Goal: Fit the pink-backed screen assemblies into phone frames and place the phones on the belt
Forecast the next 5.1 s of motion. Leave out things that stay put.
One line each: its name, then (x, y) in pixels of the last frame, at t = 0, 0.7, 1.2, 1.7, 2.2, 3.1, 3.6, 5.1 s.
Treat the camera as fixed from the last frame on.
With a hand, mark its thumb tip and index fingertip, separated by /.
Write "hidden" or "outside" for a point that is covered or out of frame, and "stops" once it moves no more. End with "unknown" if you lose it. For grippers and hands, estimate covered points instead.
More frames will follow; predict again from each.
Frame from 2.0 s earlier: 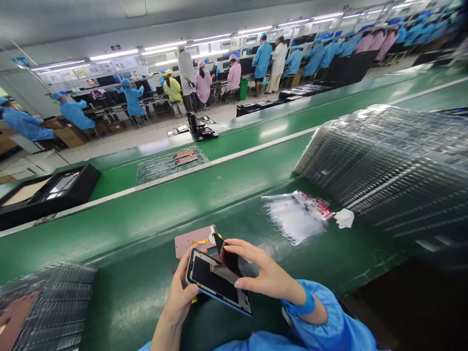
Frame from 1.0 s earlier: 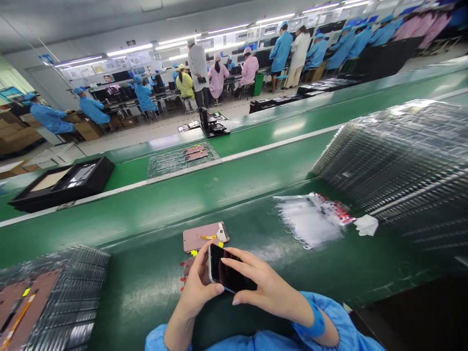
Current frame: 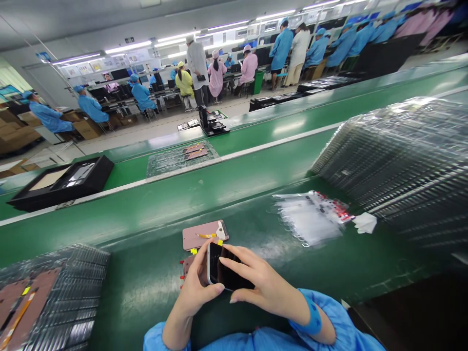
pink-backed screen assembly: (229, 268) (225, 266) (209, 257) (218, 232) (215, 235) (209, 248) (211, 249) (211, 264)
phone frame: (227, 270) (224, 268) (209, 258) (218, 233) (215, 236) (209, 248) (211, 249) (211, 264)
left hand: (200, 292)/(191, 242) (186, 277)/(188, 244) (160, 241)/(171, 237) (201, 267)/(196, 284) (193, 262)/(198, 266) (184, 245)/(181, 232) (186, 246)/(182, 231) (170, 246)/(204, 248)
right hand: (210, 308)/(199, 263) (208, 316)/(199, 260) (216, 270)/(207, 277) (220, 254)/(211, 258) (216, 250)/(213, 260) (211, 274)/(219, 280) (210, 279)/(219, 284) (209, 300)/(220, 306)

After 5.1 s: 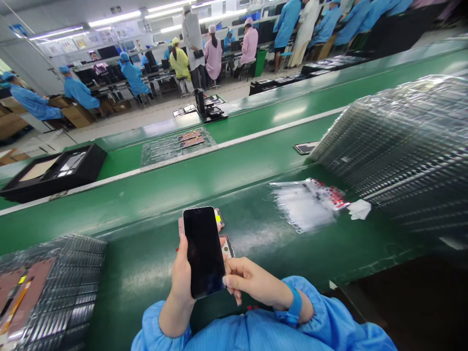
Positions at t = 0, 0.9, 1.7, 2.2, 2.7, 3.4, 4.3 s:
pink-backed screen assembly: (204, 252) (201, 244) (209, 242) (209, 245) (206, 246) (207, 247) (213, 249)
phone frame: (204, 252) (201, 244) (209, 242) (209, 245) (206, 246) (207, 247) (213, 249)
left hand: (164, 235)/(197, 236) (159, 233)/(192, 229) (169, 227)/(197, 224) (172, 226)/(199, 225) (163, 230)/(197, 225) (168, 229)/(196, 231) (176, 233)/(200, 227)
right hand: (202, 285)/(212, 290) (207, 269)/(205, 287) (211, 275)/(209, 294) (211, 274)/(209, 290) (206, 277)/(213, 285) (209, 269)/(211, 287) (203, 266)/(216, 288)

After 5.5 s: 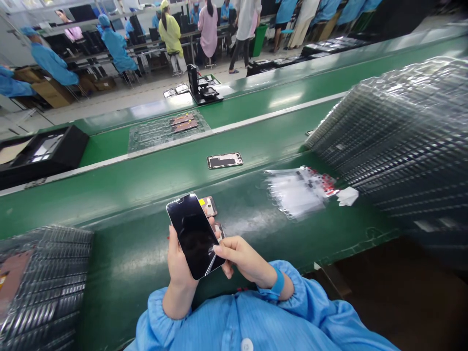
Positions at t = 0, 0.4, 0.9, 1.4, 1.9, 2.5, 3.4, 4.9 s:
pink-backed screen assembly: (195, 236) (188, 238) (183, 243) (211, 260) (208, 262) outside stops
phone frame: (195, 236) (188, 238) (183, 243) (211, 260) (208, 262) outside stops
pink-backed screen assembly: (208, 207) (208, 207) (208, 207) (208, 207) (208, 207) (190, 210) (198, 195) (212, 232)
phone frame: (225, 160) (225, 160) (225, 160) (225, 160) (225, 160) (225, 160) (127, 166) (196, 254)
left hand: (152, 227)/(182, 217) (152, 229)/(182, 220) (153, 232)/(184, 221) (171, 237)/(206, 242) (176, 238)/(182, 228) (92, 180)/(78, 177) (109, 178)/(90, 174) (157, 261)/(155, 218)
right hand: (192, 249)/(204, 264) (192, 256)/(204, 265) (192, 261)/(205, 269) (214, 230)/(205, 230) (202, 221)/(201, 231) (177, 236)/(174, 230) (186, 206)/(177, 202) (199, 257)/(186, 225)

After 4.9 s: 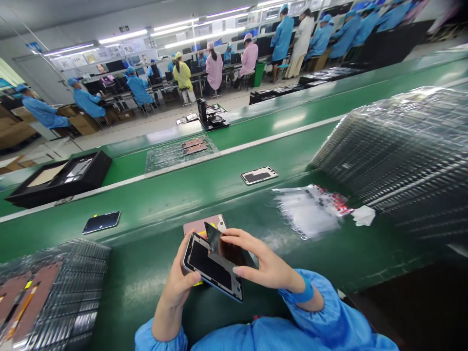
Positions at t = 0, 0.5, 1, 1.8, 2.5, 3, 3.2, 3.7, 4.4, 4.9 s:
pink-backed screen assembly: (227, 250) (222, 259) (221, 260) (225, 258) (221, 257) (220, 259) stops
left hand: (175, 276)/(171, 234) (183, 276)/(177, 235) (184, 273)/(177, 233) (191, 273)/(179, 233) (195, 278)/(183, 235) (196, 278)/(182, 236) (196, 276)/(182, 236) (195, 280)/(180, 235) (193, 291)/(178, 238) (185, 272)/(181, 238)
right hand: (215, 274)/(201, 242) (212, 286)/(198, 251) (214, 286)/(200, 252) (214, 287)/(202, 252) (209, 295)/(197, 255) (209, 299)/(197, 256) (209, 301)/(197, 256) (208, 301)/(196, 257) (208, 301)/(196, 261) (204, 292)/(196, 255)

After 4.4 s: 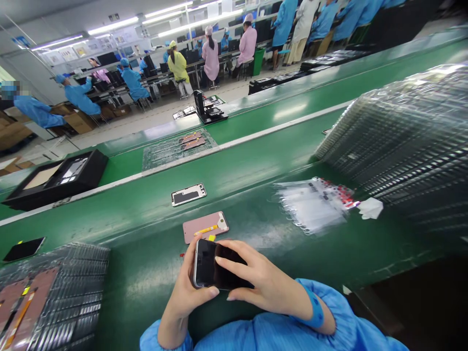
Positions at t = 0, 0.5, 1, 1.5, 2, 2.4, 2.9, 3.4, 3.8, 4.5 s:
pink-backed screen assembly: (222, 266) (219, 263) (229, 279) (233, 253) (211, 234) (214, 223) (214, 224) (203, 252) (204, 250) (215, 229)
phone frame: (221, 267) (219, 264) (229, 279) (233, 253) (211, 234) (214, 224) (214, 225) (203, 252) (204, 250) (215, 229)
phone frame: (189, 195) (189, 195) (189, 195) (189, 195) (189, 195) (189, 195) (189, 195) (189, 195) (189, 195) (123, 209)
left hand: (193, 294)/(177, 238) (184, 275)/(180, 238) (187, 254)/(194, 256) (199, 264)/(209, 253) (182, 250)/(187, 237) (195, 262)/(188, 282) (193, 259)/(189, 284) (156, 232)/(194, 234) (157, 233)/(197, 235) (111, 214)/(110, 205)
right hand: (209, 304)/(196, 263) (205, 295)/(195, 257) (210, 247)/(214, 257) (221, 226)/(221, 235) (211, 256)/(200, 248) (213, 247)/(204, 244) (218, 242)/(200, 241) (204, 282)/(203, 282) (202, 274)/(209, 276) (211, 253)/(216, 257)

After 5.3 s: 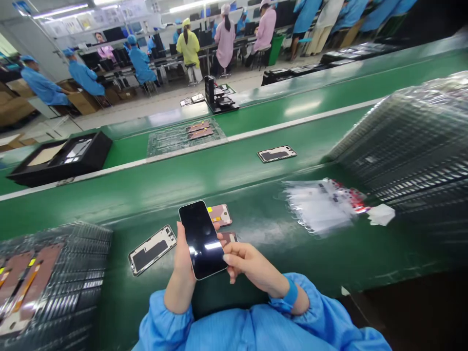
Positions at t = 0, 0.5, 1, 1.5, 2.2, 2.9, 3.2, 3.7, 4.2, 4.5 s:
pink-backed screen assembly: (203, 240) (203, 242) (203, 246) (203, 250) (209, 245) (204, 253) (203, 241) (153, 191) stops
phone frame: (203, 240) (203, 242) (203, 246) (203, 250) (209, 245) (204, 253) (203, 241) (153, 191) stops
phone frame: (276, 154) (276, 154) (276, 154) (276, 154) (276, 154) (276, 154) (276, 154) (276, 154) (215, 170) (192, 170)
pink-backed screen assembly: (219, 215) (219, 215) (219, 215) (219, 215) (219, 215) (219, 215) (219, 215) (205, 219) (204, 218) (237, 211)
left hand: (162, 224)/(198, 230) (165, 225)/(199, 233) (158, 231)/(201, 235) (156, 239)/(200, 240) (164, 229)/(179, 219) (166, 233)/(173, 234) (162, 213)/(165, 206) (135, 173)/(130, 170) (180, 180)/(175, 169) (157, 173)/(145, 163)
right hand: (203, 262)/(204, 268) (209, 275)/(211, 286) (207, 277)/(217, 284) (207, 278)/(216, 286) (206, 270)/(209, 279) (214, 277)/(218, 287) (209, 254)/(208, 262) (193, 228)/(188, 221) (187, 227)/(181, 225) (225, 208)/(218, 196)

